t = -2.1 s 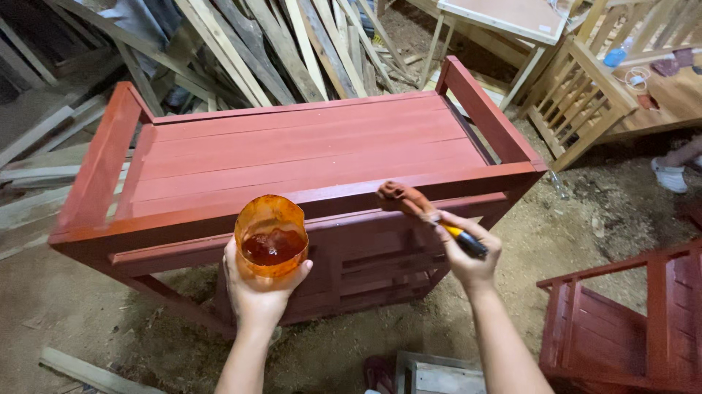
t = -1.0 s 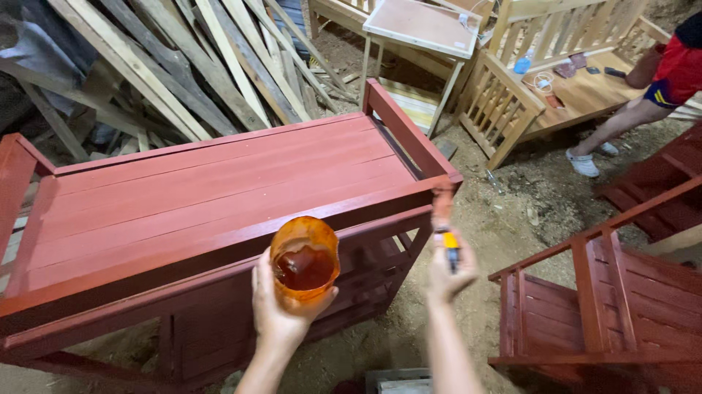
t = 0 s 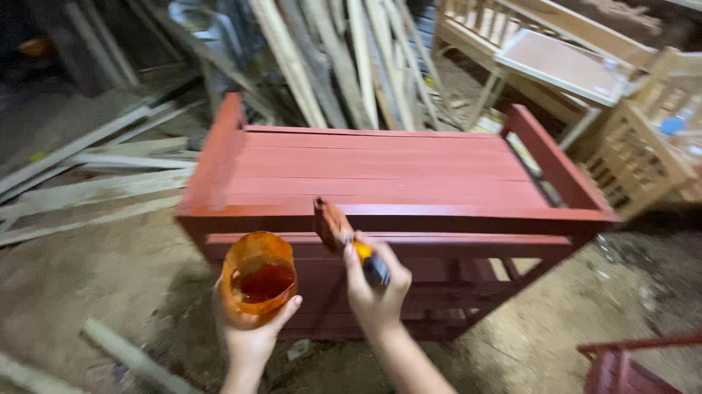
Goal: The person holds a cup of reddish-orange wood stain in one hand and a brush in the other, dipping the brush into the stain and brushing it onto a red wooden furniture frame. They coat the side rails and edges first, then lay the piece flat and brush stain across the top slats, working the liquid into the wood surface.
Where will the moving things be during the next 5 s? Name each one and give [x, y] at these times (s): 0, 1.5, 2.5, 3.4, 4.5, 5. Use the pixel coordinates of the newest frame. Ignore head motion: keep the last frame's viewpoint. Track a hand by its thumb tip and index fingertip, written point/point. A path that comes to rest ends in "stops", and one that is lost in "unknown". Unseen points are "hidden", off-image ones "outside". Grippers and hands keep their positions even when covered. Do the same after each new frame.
orange plastic cup of stain: [259, 277] [316, 272] [331, 279] [257, 301] [198, 315] [191, 309]
paintbrush with yellow and black handle: [349, 240] [434, 226] [380, 283] [302, 274] [288, 246] [279, 248]
left hand: [296, 299]/[237, 270] [336, 299]/[287, 250] [346, 318]/[300, 253] [285, 320]/[229, 293] [229, 328]/[163, 320] [221, 322]/[156, 315]
right hand: [352, 248]/[355, 238] [443, 235]/[443, 223] [391, 297]/[379, 281] [328, 291]/[304, 282] [301, 243]/[287, 262] [302, 261]/[277, 258]

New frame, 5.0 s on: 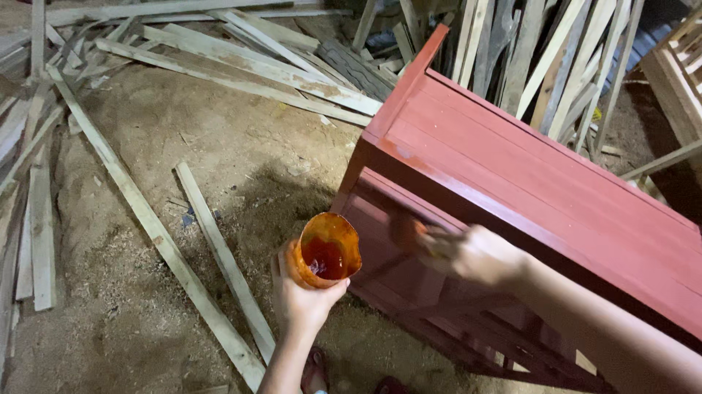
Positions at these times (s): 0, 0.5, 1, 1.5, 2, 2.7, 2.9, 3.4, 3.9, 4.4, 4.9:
orange plastic cup of stain: [326, 252] [323, 248] [317, 250] [317, 251] [336, 250] [332, 245] [355, 250] [376, 258] [362, 253] [346, 241] [339, 241]
paintbrush with yellow and black handle: [428, 240] [405, 226] [393, 217] [400, 220] [424, 244] [419, 242] [480, 289] [486, 339] [471, 334] [395, 276] [468, 316]
left hand: [345, 279]/[296, 239] [343, 278]/[294, 236] [338, 279]/[291, 240] [339, 277]/[292, 237] [354, 282]/[311, 233] [352, 279]/[310, 227] [369, 283]/[335, 230] [388, 294]/[363, 236] [371, 293]/[348, 233] [358, 281]/[331, 221] [352, 280]/[324, 224]
right hand: [445, 268]/[422, 249] [423, 243]/[397, 242] [417, 234]/[397, 232] [416, 241]/[394, 237] [439, 277]/[427, 271] [429, 269]/[417, 258] [494, 327]/[483, 314] [485, 359]/[496, 343] [470, 360]/[465, 342] [399, 306]/[393, 291] [464, 343]/[463, 319]

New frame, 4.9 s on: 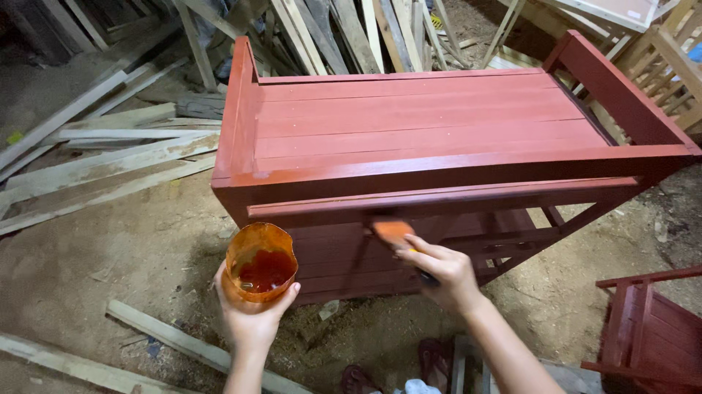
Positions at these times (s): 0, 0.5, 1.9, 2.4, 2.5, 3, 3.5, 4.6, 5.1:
orange plastic cup of stain: [260, 264] [238, 276] [363, 258] [368, 245] [369, 246] [371, 247] [380, 250] [436, 248] [468, 253]
paintbrush with yellow and black handle: [404, 245] [312, 237] [464, 251] [458, 233] [494, 224] [417, 242] [533, 218] [552, 262] [535, 267]
left hand: [295, 288]/[235, 260] [276, 298]/[208, 271] [384, 291]/[345, 236] [387, 278]/[350, 223] [388, 278]/[351, 221] [393, 276]/[357, 220] [398, 283]/[363, 225] [448, 280]/[410, 215] [464, 283]/[446, 216]
right hand: [417, 268]/[400, 251] [329, 249]/[309, 233] [466, 263]/[453, 257] [464, 234]/[443, 234] [501, 223]/[477, 223] [417, 239]/[396, 241] [535, 215]/[509, 219] [568, 289]/[566, 279] [557, 285]/[568, 282]

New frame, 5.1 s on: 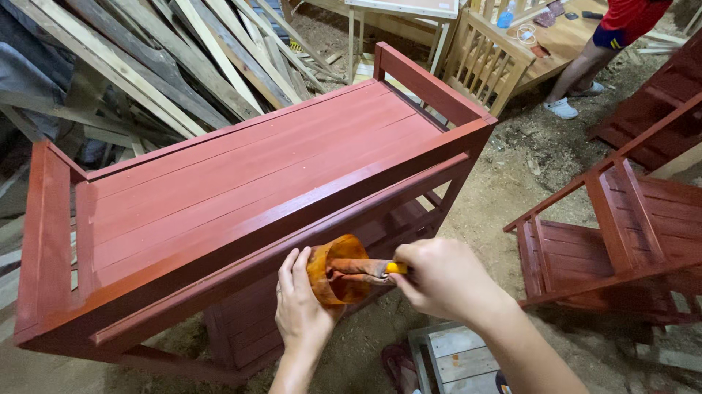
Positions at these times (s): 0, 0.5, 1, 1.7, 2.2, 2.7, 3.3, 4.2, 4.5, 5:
orange plastic cup of stain: [337, 271] [329, 273] [313, 283] [292, 290] [275, 295] [278, 291] [259, 295] [296, 284] [333, 269] [372, 264]
paintbrush with yellow and black handle: [376, 269] [398, 254] [395, 258] [392, 250] [389, 256] [397, 265] [353, 286] [477, 202] [452, 214] [450, 240]
left hand: [345, 299]/[303, 246] [346, 300]/[296, 254] [334, 310]/[281, 270] [319, 317]/[262, 283] [304, 319]/[245, 285] [306, 318]/[247, 283] [292, 317]/[226, 288] [327, 305]/[267, 275] [359, 294]/[304, 257] [392, 290]/[340, 243]
right hand: [396, 278]/[404, 271] [421, 264]/[422, 262] [400, 268]/[398, 279] [398, 260]/[386, 261] [388, 266]/[380, 269] [402, 273]/[392, 281] [359, 300]/[367, 300] [484, 209]/[494, 210] [451, 223]/[452, 230] [465, 253]/[466, 254]

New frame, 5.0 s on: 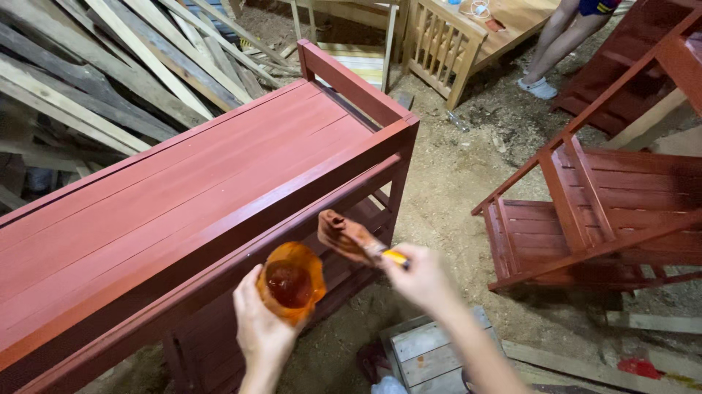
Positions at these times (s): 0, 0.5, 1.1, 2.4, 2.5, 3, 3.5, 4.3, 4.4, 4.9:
orange plastic cup of stain: [291, 283] [324, 270] [307, 262] [308, 267] [307, 267] [312, 263] [306, 265] [227, 311] [209, 322] [210, 319]
paintbrush with yellow and black handle: [371, 248] [348, 268] [418, 228] [413, 215] [424, 201] [423, 208] [403, 222] [320, 255] [298, 269] [318, 257]
left hand: [313, 308]/[254, 266] [312, 298]/[287, 248] [329, 289]/[276, 250] [332, 294]/[277, 251] [332, 294]/[275, 251] [335, 289]/[282, 247] [330, 290]/[275, 248] [260, 333]/[193, 297] [243, 346]/[174, 314] [245, 339]/[174, 310]
right hand: [385, 262]/[389, 261] [364, 276]/[375, 271] [428, 235]/[427, 248] [418, 230]/[421, 235] [422, 214]/[423, 220] [424, 223]/[428, 228] [408, 238]/[412, 241] [322, 270]/[328, 271] [301, 288]/[309, 289] [334, 266]/[336, 261]

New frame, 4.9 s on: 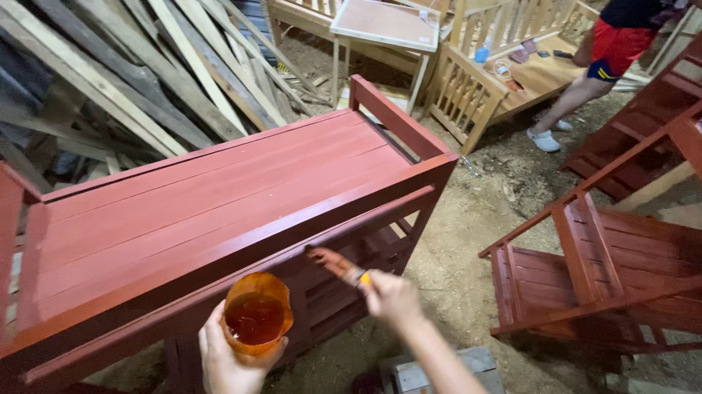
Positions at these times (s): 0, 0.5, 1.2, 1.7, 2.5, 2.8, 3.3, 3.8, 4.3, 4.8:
orange plastic cup of stain: [257, 315] [302, 285] [316, 289] [319, 288] [269, 304] [233, 325] outside outside outside [156, 378]
paintbrush with yellow and black handle: [351, 273] [446, 223] [441, 245] [436, 242] [407, 235] [345, 271] [236, 329] [106, 378] [202, 302] [342, 258]
left hand: [285, 338]/[226, 301] [326, 311]/[273, 267] [340, 317]/[286, 272] [344, 315]/[288, 268] [296, 331]/[238, 292] [266, 346]/[204, 312] outside outside outside [204, 377]/[112, 388]
right hand: [366, 283]/[367, 279] [452, 226]/[456, 221] [438, 253]/[434, 260] [437, 250]/[431, 253] [405, 248]/[410, 250] [347, 289]/[353, 291] [244, 347]/[251, 344] [133, 380]/[147, 376] [226, 306]/[227, 297] [354, 265]/[359, 257]

